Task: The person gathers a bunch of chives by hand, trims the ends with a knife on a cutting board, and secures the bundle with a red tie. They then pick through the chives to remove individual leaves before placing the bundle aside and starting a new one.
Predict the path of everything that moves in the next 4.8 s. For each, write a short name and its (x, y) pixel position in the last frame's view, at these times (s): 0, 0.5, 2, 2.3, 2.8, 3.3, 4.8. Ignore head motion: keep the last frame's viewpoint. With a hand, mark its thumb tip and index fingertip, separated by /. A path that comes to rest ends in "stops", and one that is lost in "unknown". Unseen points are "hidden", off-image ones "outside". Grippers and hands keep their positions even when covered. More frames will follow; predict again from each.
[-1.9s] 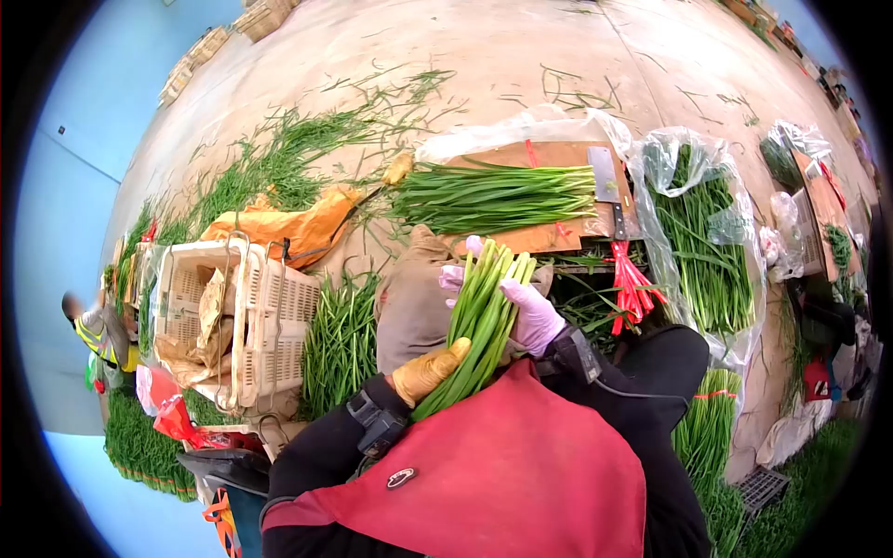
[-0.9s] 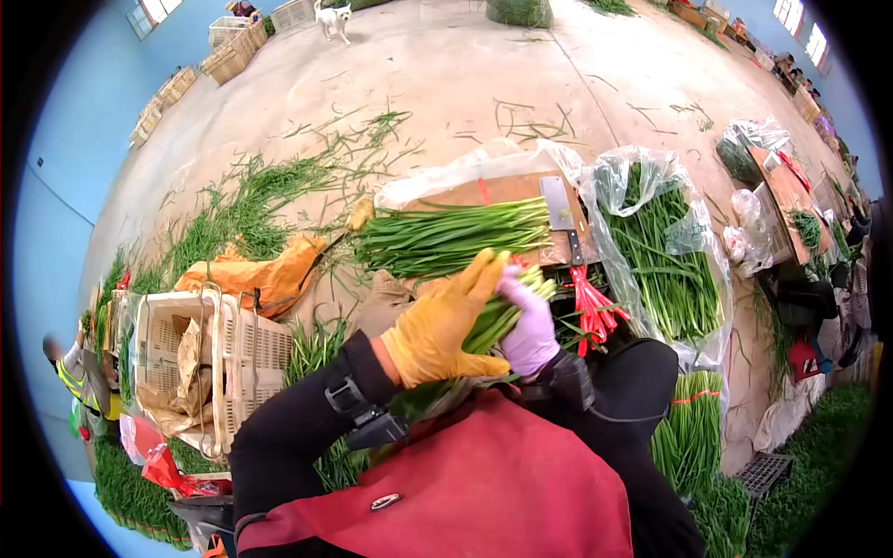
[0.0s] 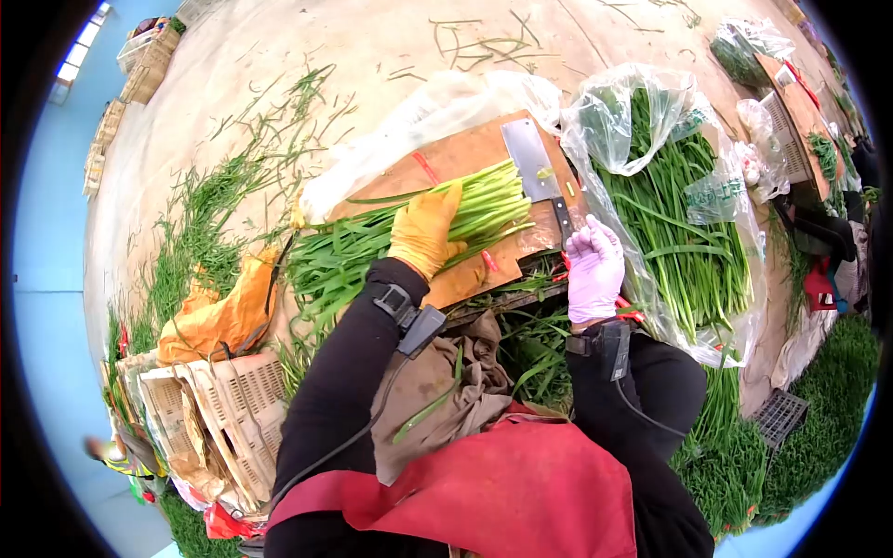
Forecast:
left hand: (459, 247)/(458, 183) (467, 253)/(456, 179) (475, 252)/(467, 180) (473, 252)/(472, 183) (479, 250)/(465, 180) (482, 251)/(471, 182) (492, 273)/(475, 201)
right hand: (596, 229)/(592, 219) (529, 226)/(527, 213) (508, 168)/(500, 159) (490, 170)/(486, 169) (489, 181)/(484, 178) (524, 209)/(511, 192) (656, 310)/(670, 283)

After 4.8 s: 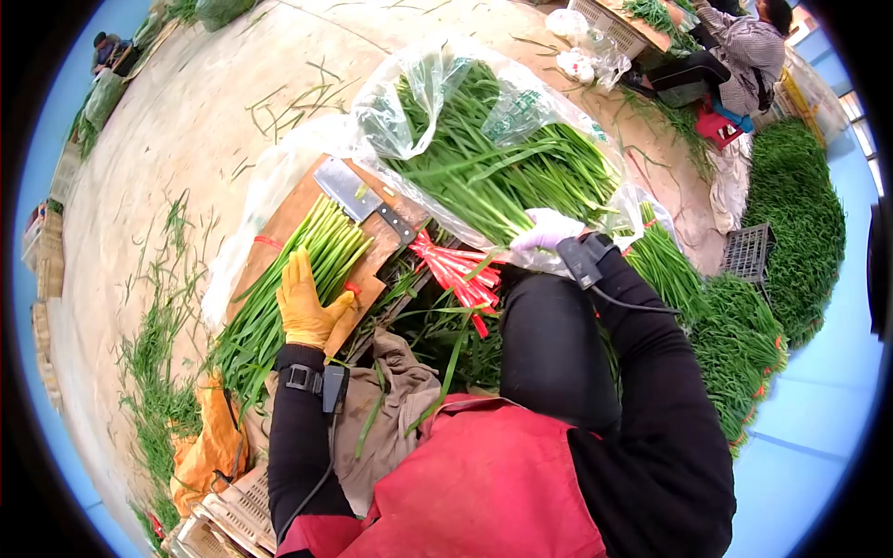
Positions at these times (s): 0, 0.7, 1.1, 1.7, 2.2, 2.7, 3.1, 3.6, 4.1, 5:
bunch of green chives: (467, 188) (501, 134) (532, 118) (521, 125) (515, 130) (518, 126) (502, 111) (492, 127) (509, 128) (562, 122)
right hand: (517, 244)/(525, 212) (560, 172)/(560, 159) (583, 167)/(589, 162) (573, 177)/(584, 167) (571, 176)/(585, 156) (573, 176)/(592, 161) (568, 171)/(573, 146) (554, 179)/(559, 165) (555, 187)/(555, 171) (581, 191)/(574, 184)

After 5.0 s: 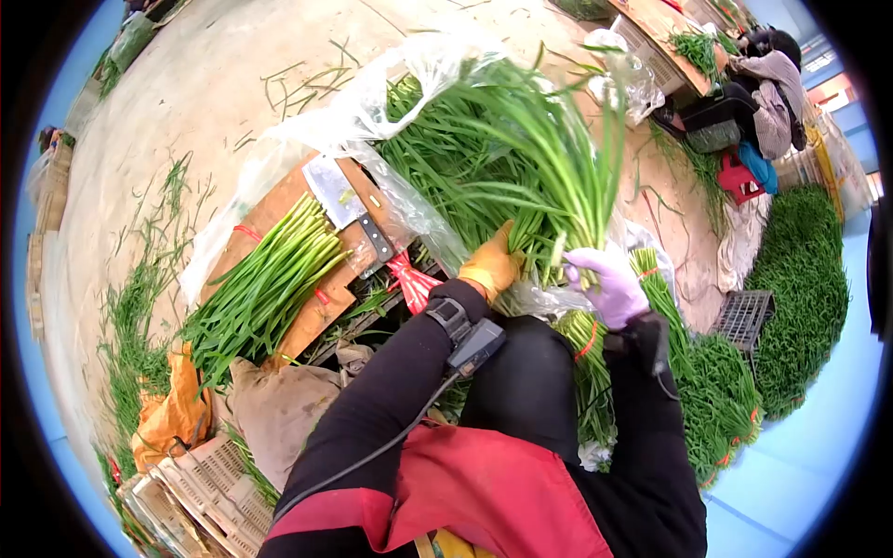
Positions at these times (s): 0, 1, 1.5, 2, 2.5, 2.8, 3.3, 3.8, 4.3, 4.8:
bunch of green chives: (569, 167) (678, 302) (275, 397) (223, 428) (222, 470) outside outside (256, 480) (262, 498) (267, 520)
left hand: (520, 255)/(513, 223) (539, 469)/(583, 351) (265, 515)/(323, 415) (208, 493)/(207, 440) outside/(213, 518) outside unknown
right hand: (573, 252)/(568, 240) (598, 474)/(590, 441) (465, 473)/(443, 444) (425, 466)/(410, 450) (401, 449)/(383, 434) (409, 445)/(370, 391) (366, 499)/(333, 501) (426, 438)/(412, 447) (342, 466)/(324, 428) (374, 361)/(380, 364)

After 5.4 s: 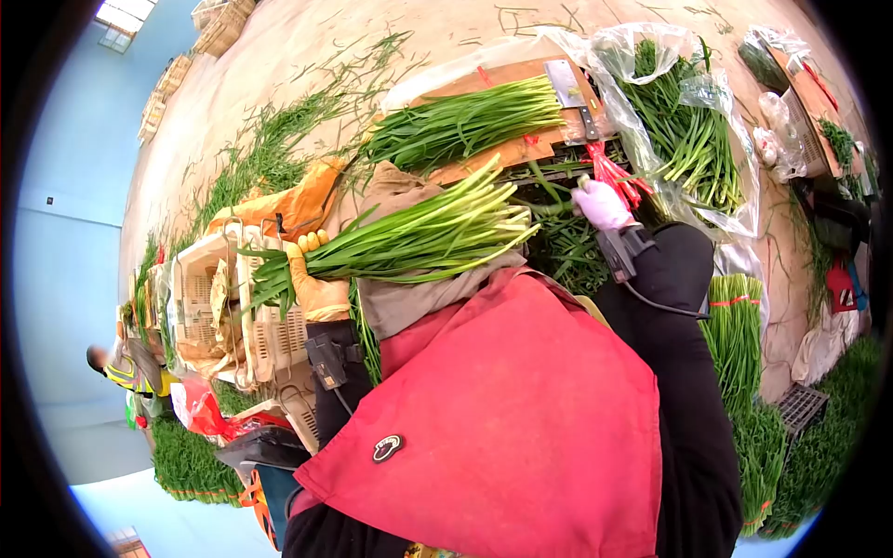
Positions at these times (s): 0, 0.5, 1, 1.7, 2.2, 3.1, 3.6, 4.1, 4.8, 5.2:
right hand: (571, 198)/(574, 197) (491, 217)/(484, 203) (557, 190)/(559, 188) (577, 215)/(579, 209) (526, 218)/(525, 211) (515, 216)/(504, 209) (520, 172)/(504, 176) (576, 177)/(567, 172) (463, 244)/(458, 237) (583, 234)/(584, 229)

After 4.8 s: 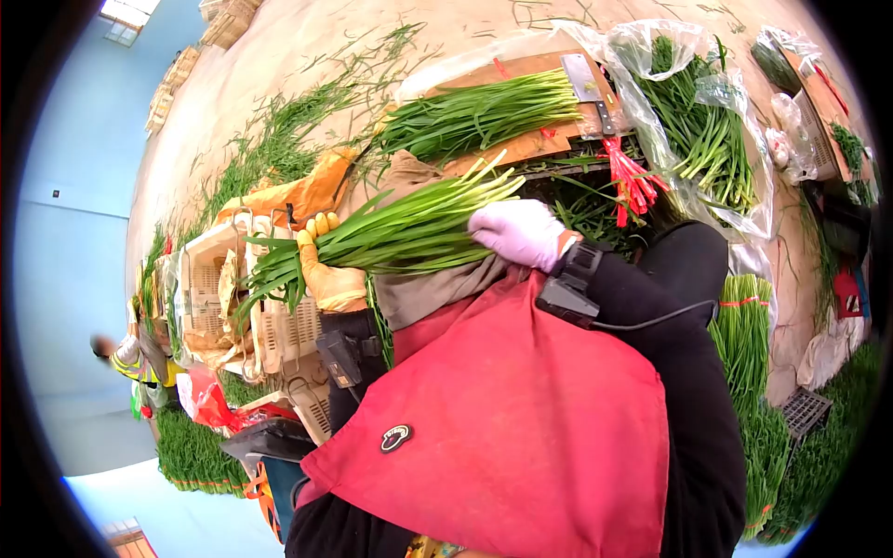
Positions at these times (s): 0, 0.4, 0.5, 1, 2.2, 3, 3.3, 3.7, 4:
bunch of green chives: (393, 233) (396, 231) (396, 232) (392, 231) (448, 207) (429, 283) (438, 261) (467, 255) (469, 248)
left hand: (298, 236)/(307, 227) (299, 239)/(307, 228) (300, 239)/(307, 228) (296, 236)/(305, 227) (377, 274)/(386, 258) (282, 267)/(306, 243) (454, 240)/(487, 210) (480, 226)/(526, 233) (482, 219)/(523, 217)
right hand: (482, 236)/(476, 229) (599, 229)/(601, 225) (590, 224)/(589, 219) (499, 226)/(494, 221) (577, 165)/(509, 163) (489, 157)/(465, 151) (486, 165)/(454, 151) (592, 98)/(542, 99) (543, 142)/(539, 119)

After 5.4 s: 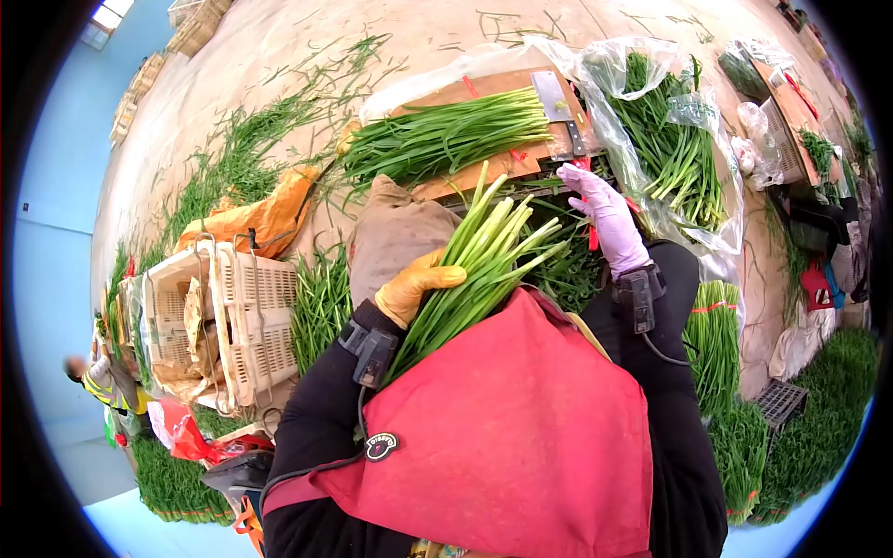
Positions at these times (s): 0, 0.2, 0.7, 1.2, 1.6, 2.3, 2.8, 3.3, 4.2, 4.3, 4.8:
bunch of green chives: (453, 290) (461, 289) (450, 285) (456, 288) (468, 284) (615, 212) (631, 193) (629, 195) (648, 207) (645, 207) (459, 51)
left hand: (464, 273)/(489, 250) (470, 273)/(494, 249) (463, 267)/(489, 242) (456, 237)/(469, 237) (477, 252)/(487, 258) (366, 262)/(379, 248) (476, 261)/(486, 229) (542, 261)/(540, 269) (521, 261)/(515, 244) (547, 260)/(537, 195) (482, 67)/(490, 8)
right hand: (586, 175)/(564, 167) (560, 178)/(523, 183) (551, 254)/(531, 250) (496, 211)/(486, 212) (513, 194)/(499, 178) (777, 163)/(766, 137) (791, 153)/(780, 125) (777, 161)/(766, 133) (795, 174)/(786, 145) (778, 160)/(768, 127) outside

